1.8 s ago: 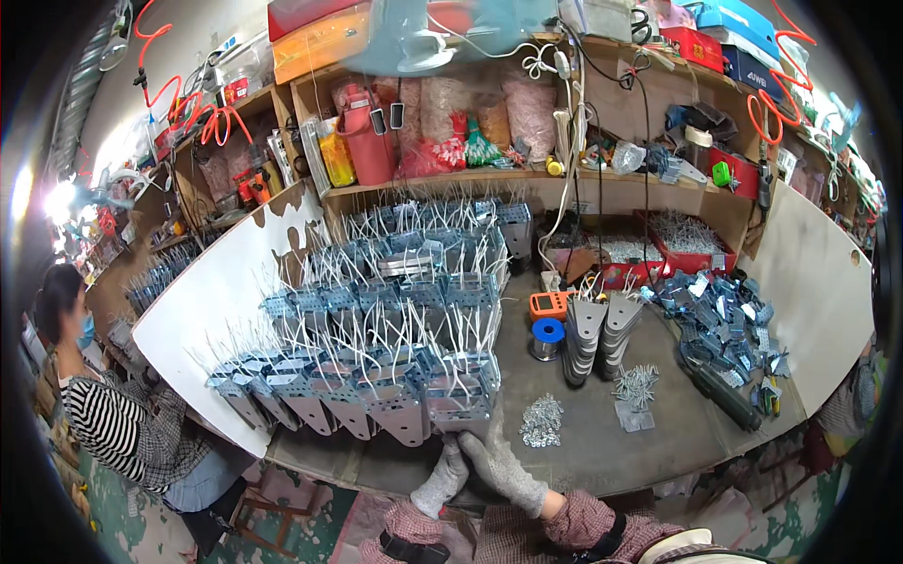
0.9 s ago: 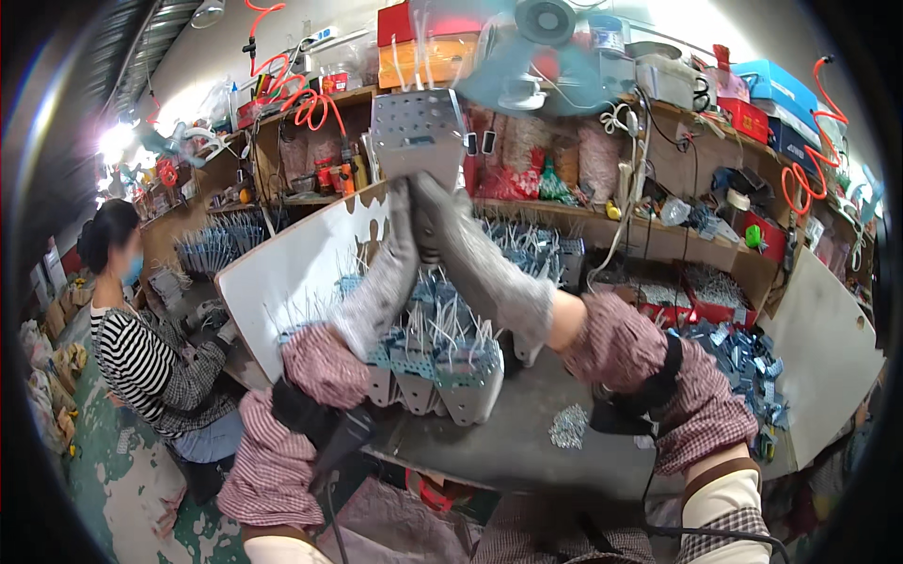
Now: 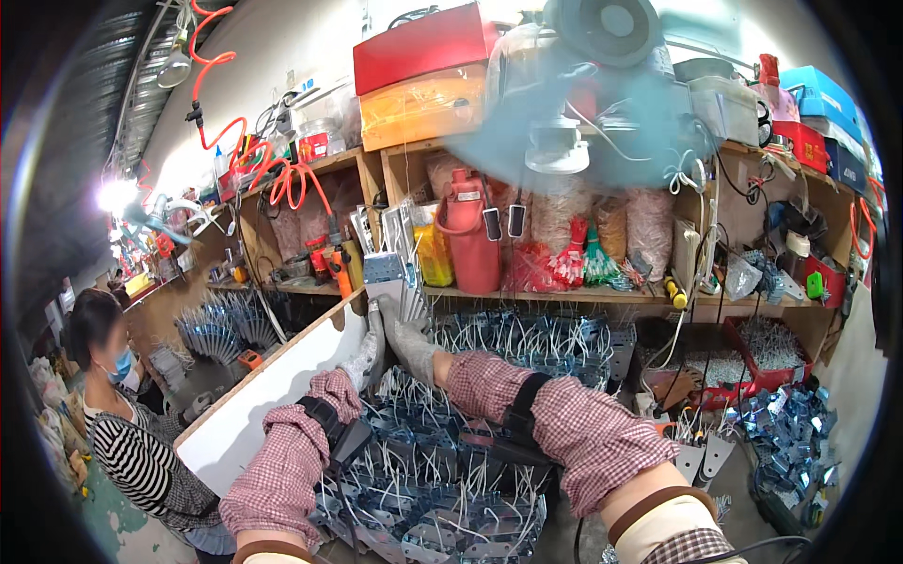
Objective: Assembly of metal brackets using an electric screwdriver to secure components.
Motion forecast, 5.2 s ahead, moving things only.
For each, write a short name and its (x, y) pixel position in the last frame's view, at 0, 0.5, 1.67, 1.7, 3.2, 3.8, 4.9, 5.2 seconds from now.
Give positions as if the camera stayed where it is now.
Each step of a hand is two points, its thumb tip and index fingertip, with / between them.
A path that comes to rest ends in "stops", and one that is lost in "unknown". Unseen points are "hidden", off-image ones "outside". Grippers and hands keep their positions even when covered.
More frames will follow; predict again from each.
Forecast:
stack of assembled metal brackets: (392, 282) (410, 277) (415, 313) stops
grey triangular plate with wires: (687, 461) (687, 461) hidden hidden outside outside stops
left hand: (361, 310)/(378, 306) (389, 327)/(380, 313) (735, 458)/(722, 443) (736, 452)/(721, 437) outside/(699, 555) outside/(704, 551) outside/(697, 554) outside/(708, 545)
right hand: (378, 299)/(427, 326) (367, 333)/(407, 314) (764, 454)/(758, 437) (763, 461)/(759, 445) (758, 541)/(759, 528) outside outside/(703, 556) (725, 528)/(724, 516)

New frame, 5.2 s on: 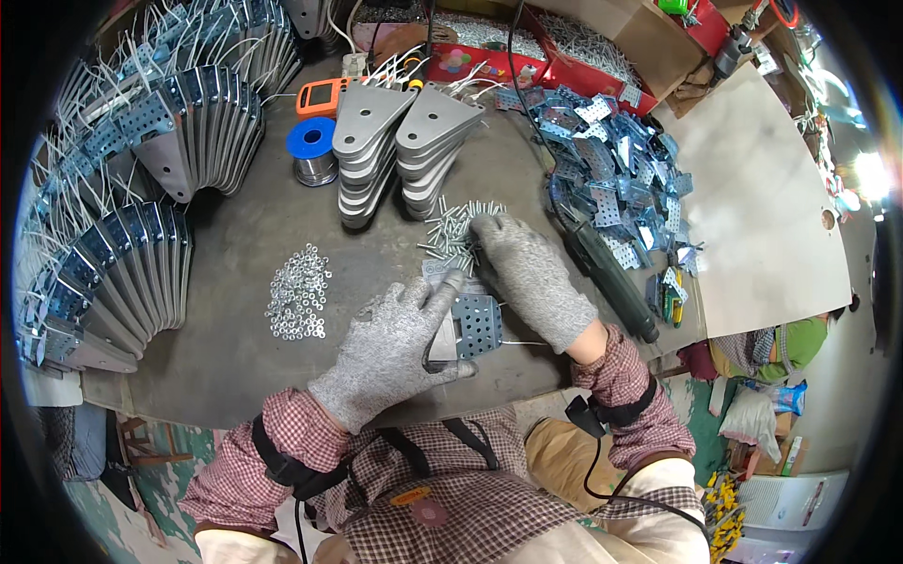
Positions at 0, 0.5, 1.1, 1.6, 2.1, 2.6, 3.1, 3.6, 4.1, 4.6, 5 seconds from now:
grey triangular plate with wires: (443, 338) (445, 342) (561, 334) (557, 329) (469, 366) (450, 353) (436, 372) (438, 372) (435, 371) (438, 379) (438, 379)
blue perforated metal bracket: (478, 324) (478, 317) (570, 309) (564, 304) (447, 319) (446, 319) (441, 339) (434, 337) stops
blue perforated metal bracket: hidden hidden hidden hidden (404, 307) (424, 314) (420, 322) (415, 329) stops
dark green electric screwdriver: (610, 276) (610, 276) (610, 276) (610, 276) (610, 276) (610, 276) (602, 263) (564, 310) stops
left hand: (472, 373)/(455, 278) (473, 372)/(470, 283) (591, 223)/(589, 205) (593, 138)/(588, 134) (417, 332)/(424, 283) (427, 385)/(432, 324) (460, 413)/(421, 341) (447, 420)/(412, 338) (443, 418)/(410, 346) (397, 392)/(372, 325) (324, 303)/(330, 252)
right hand: (489, 252)/(483, 232) (476, 369)/(463, 350) (543, 350)/(560, 313) (536, 356)/(555, 329) (470, 372)/(440, 314) (442, 394)/(432, 333) (621, 302)/(637, 263) (631, 288)/(612, 263) (619, 287)/(601, 276) (618, 288)/(595, 249) (614, 286)/(594, 250)

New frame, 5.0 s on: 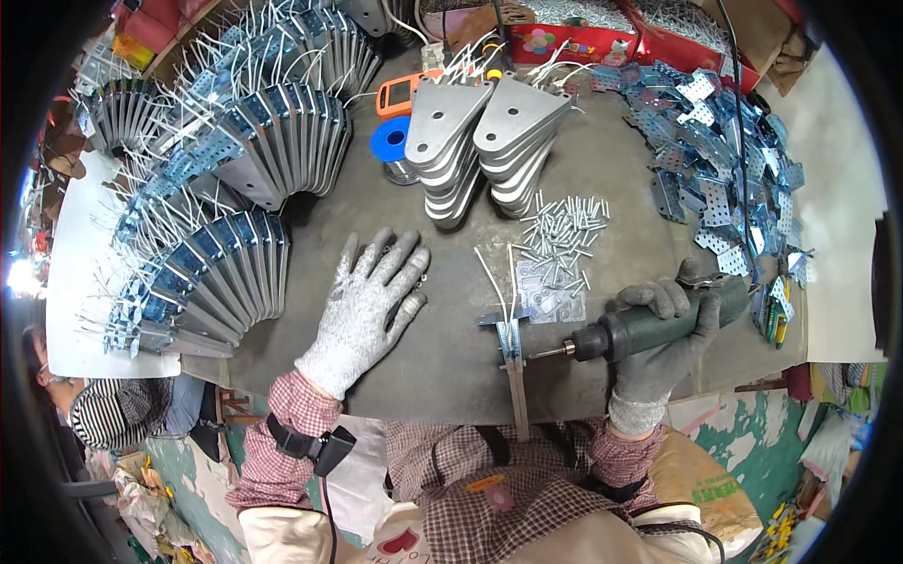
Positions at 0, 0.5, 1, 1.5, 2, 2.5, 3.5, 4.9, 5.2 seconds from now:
grey triangular plate with wires: (516, 384) (516, 384) (516, 384) (521, 387) (522, 386) (518, 387) (504, 346) (483, 325) (482, 324)
blue perforated metal bracket: (515, 340) (515, 340) (515, 340) (516, 345) (517, 345) (514, 345) (511, 392) (494, 373) (494, 374)
blue perforated metal bracket: (498, 331) (498, 331) (498, 331) (499, 331) (500, 328) (504, 342) (534, 381) (506, 370) (506, 371)
dark green electric screwdriver: (653, 323) (656, 320) (650, 320) (652, 324) (652, 322) (652, 320) (663, 312) (631, 306) (628, 304)
left hand: (418, 299)/(424, 250) (412, 288)/(412, 265) (496, 374)/(487, 360) (515, 391)/(500, 374) (494, 397)/(497, 379) (515, 386)/(512, 352) (497, 402)/(506, 392) (486, 377)/(474, 356) (482, 371)/(475, 355)
right hand: (715, 301)/(698, 257) (716, 296)/(693, 264) (718, 296)/(698, 273) (715, 297)/(697, 289) (714, 293)/(694, 282) (707, 290)/(685, 275) (730, 291)/(709, 257) (684, 278)/(658, 270) (683, 278)/(657, 266)

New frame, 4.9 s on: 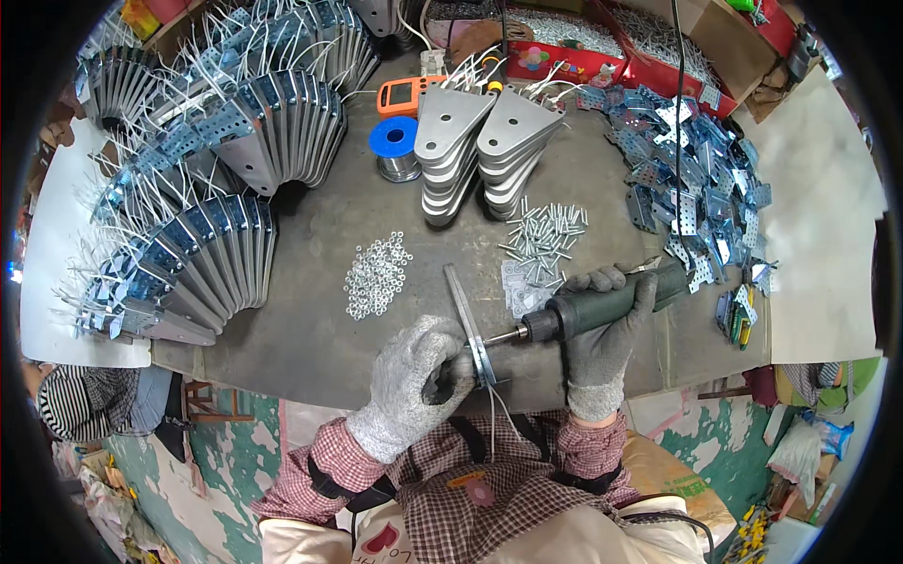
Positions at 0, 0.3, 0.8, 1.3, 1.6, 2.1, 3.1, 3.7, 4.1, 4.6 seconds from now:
grey triangular plate with wires: (467, 319) (466, 318) (466, 327) (464, 368) (328, 282) (294, 271) stops
blue perforated metal bracket: (488, 362) (489, 362) (487, 372) (490, 359) (348, 252) (302, 232) stops
dark green electric screwdriver: (607, 302) (605, 300) (609, 305) (690, 257) (682, 283) stops
grey triangular plate with wires: (449, 121) (449, 121) (449, 121) (449, 121) (449, 121) (470, 211) (499, 359) (501, 356) (500, 356) (508, 330)
blue perforated metal bracket: hidden hidden hidden hidden hidden hidden (534, 348) (534, 353) (538, 349) (544, 319)
left hand: (468, 369)/(458, 348) (465, 363)/(460, 347) (460, 373)/(466, 361) (456, 388)/(487, 352) (349, 309)/(323, 260) (485, 107)/(433, 78) (510, 393)/(527, 308) (510, 389)/(522, 306) (509, 387)/(517, 304) (519, 361)/(518, 276)
right hand: (653, 280)/(630, 272) (652, 280)/(628, 269) (659, 293)/(625, 285) (672, 307)/(705, 244) (712, 264)/(723, 238) (673, 221)/(683, 199) (561, 315)/(561, 289) (538, 338)/(538, 317) (553, 323)/(550, 303) (554, 277)/(540, 259)

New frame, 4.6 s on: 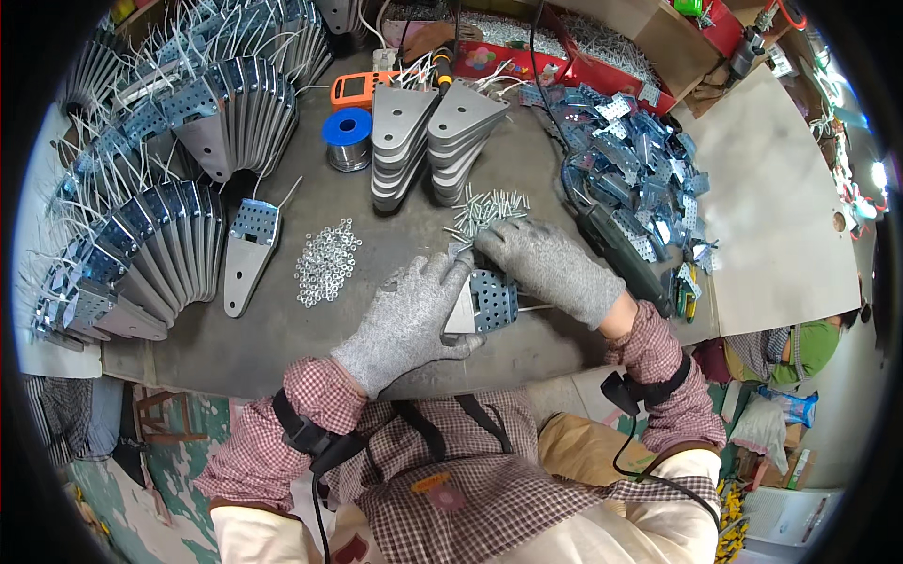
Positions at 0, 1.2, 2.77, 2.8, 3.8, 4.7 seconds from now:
dark green electric screwdriver: (622, 257) (622, 257) (622, 257) (622, 257) (622, 257) (579, 289)
grey triangular plate with wires: (460, 312) (464, 312) (489, 357) (485, 359) (436, 340) (448, 342)
blue perforated metal bracket: (494, 300) (491, 288) (469, 313) (468, 311) (430, 299) (441, 305)
blue perforated metal bracket: hidden hidden (438, 296) (438, 296) (417, 299) (424, 299)
left hand: (472, 344)/(466, 260) (468, 340)/(477, 256) (452, 311)/(440, 285) (451, 313)/(438, 285) (428, 381)/(417, 317) (453, 391)/(427, 313)
right hand: (501, 261)/(486, 244) (490, 339)/(483, 321) (488, 359)/(484, 299) (480, 360)/(475, 298) (428, 371)/(419, 321) (636, 273)/(616, 252)

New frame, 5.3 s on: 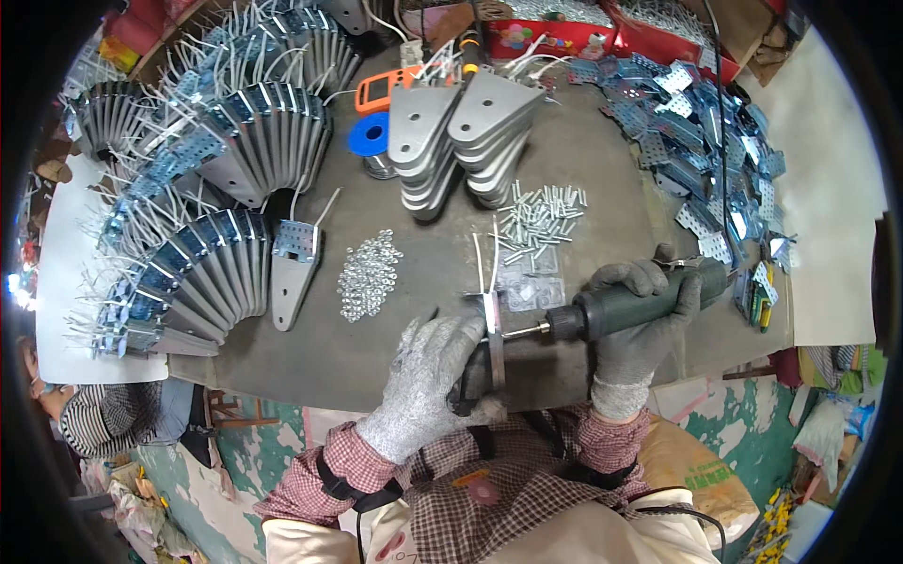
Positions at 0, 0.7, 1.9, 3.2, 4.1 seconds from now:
grey triangular plate with wires: (497, 355) (493, 367) (496, 374) (486, 365) (491, 361)
blue perforated metal bracket: (494, 314) (490, 318) (488, 329) (473, 321) (473, 313)
blue perforated metal bracket: (478, 306) (473, 311) (474, 322) (455, 322) (456, 317)
left hand: (492, 397)/(479, 314) (427, 321)/(419, 315) (485, 372)/(479, 355) (467, 376)/(456, 342) (470, 365)/(461, 338)
right hand: (696, 279)/(673, 251) (695, 279)/(668, 245) (690, 273)/(670, 274) (673, 267)/(647, 252) (679, 268)/(654, 245)

